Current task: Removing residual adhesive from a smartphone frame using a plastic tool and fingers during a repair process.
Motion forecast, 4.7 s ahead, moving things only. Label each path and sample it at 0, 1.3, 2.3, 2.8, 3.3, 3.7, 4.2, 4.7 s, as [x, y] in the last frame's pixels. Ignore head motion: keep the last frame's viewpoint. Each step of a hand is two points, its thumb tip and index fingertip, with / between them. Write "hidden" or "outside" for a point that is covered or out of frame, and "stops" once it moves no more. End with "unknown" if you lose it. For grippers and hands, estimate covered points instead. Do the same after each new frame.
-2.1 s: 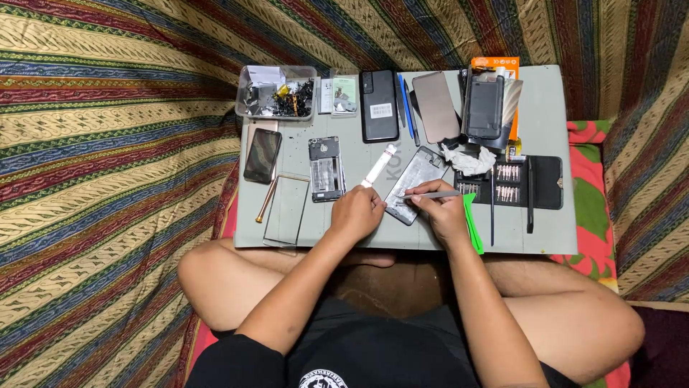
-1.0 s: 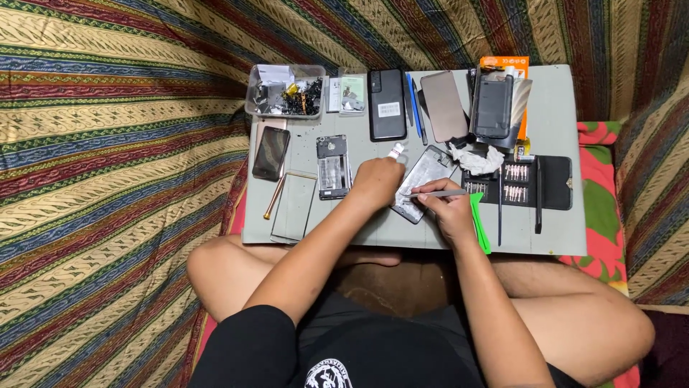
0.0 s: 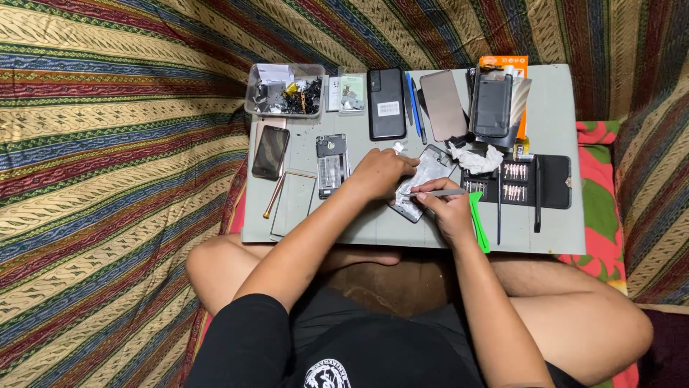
left hand: [388, 200]/[412, 173] [389, 204]/[411, 173] [393, 204]/[412, 173] [391, 204]/[413, 173] [392, 205]/[412, 174] [393, 206]/[412, 172] [388, 199]/[395, 177] [392, 208]/[393, 191]

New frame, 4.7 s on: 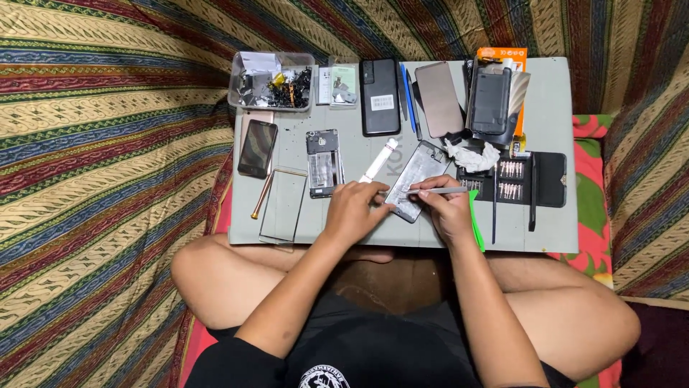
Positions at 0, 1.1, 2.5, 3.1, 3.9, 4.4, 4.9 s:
slim gray scraping tool: [438, 191] [435, 191] [426, 197] [420, 203] stops
left hand: [387, 208]/[388, 190] [387, 211]/[387, 209] [389, 210]/[388, 198] stops
right hand: [421, 193]/[425, 188] [416, 194]/[421, 189] [404, 201]/[408, 195] [405, 206]/[407, 200] stops

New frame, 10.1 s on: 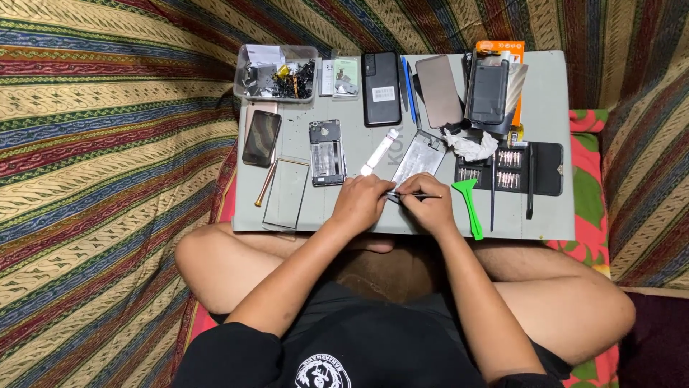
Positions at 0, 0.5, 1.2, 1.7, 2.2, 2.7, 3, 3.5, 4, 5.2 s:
slim gray scraping tool: [418, 195] [419, 196] [420, 196] [420, 195] [420, 196] [419, 197] [427, 194] [434, 187] [431, 192] [428, 196]
left hand: [383, 198]/[389, 187] [382, 198]/[389, 187] [382, 199]/[389, 188] [382, 199]/[389, 188] [383, 199]/[390, 189] [383, 200]/[390, 189] [385, 199]/[394, 186] [393, 204]/[392, 190] stops
right hand: [404, 197]/[405, 198] [404, 198]/[405, 200] [404, 198]/[405, 200] [407, 198]/[407, 200] [406, 198]/[406, 200] [406, 197]/[404, 199] [412, 191]/[413, 193] [418, 183]/[424, 183] [414, 185]/[418, 189] [412, 188]/[419, 193]

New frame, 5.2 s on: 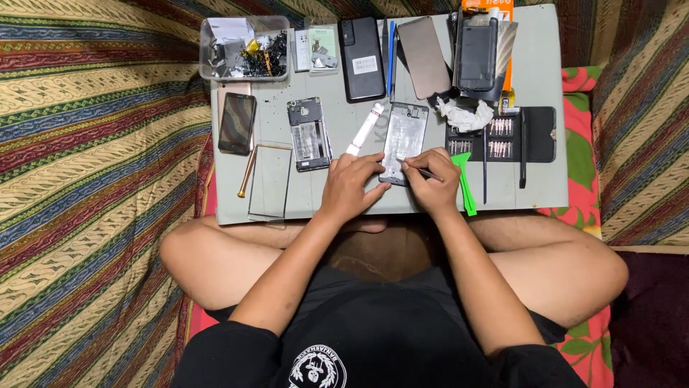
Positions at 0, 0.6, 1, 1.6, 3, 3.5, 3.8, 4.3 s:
left hand: [388, 184]/[384, 171] [420, 241]/[413, 223] [404, 176]/[400, 170] [417, 198]/[412, 198] [428, 254]/[423, 239] [395, 166]/[391, 146] stops
right hand: [405, 163]/[412, 168] [401, 160]/[409, 165] [401, 157]/[402, 159] [405, 160]/[406, 159] [403, 155]/[402, 152] [410, 155]/[409, 159] stops

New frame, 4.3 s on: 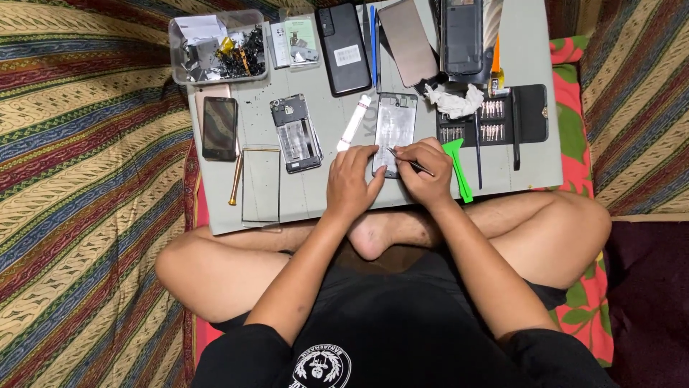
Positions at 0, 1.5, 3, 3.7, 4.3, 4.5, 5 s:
slim gray scraping tool: [413, 164] hidden [427, 125] stops
left hand: [383, 168]/[376, 149] [345, 136]/[342, 134] [388, 172]/[373, 140] stops
right hand: [399, 156]/[398, 160] [385, 168]/[416, 126] [391, 159]/[395, 157] [393, 156]/[393, 152] stops

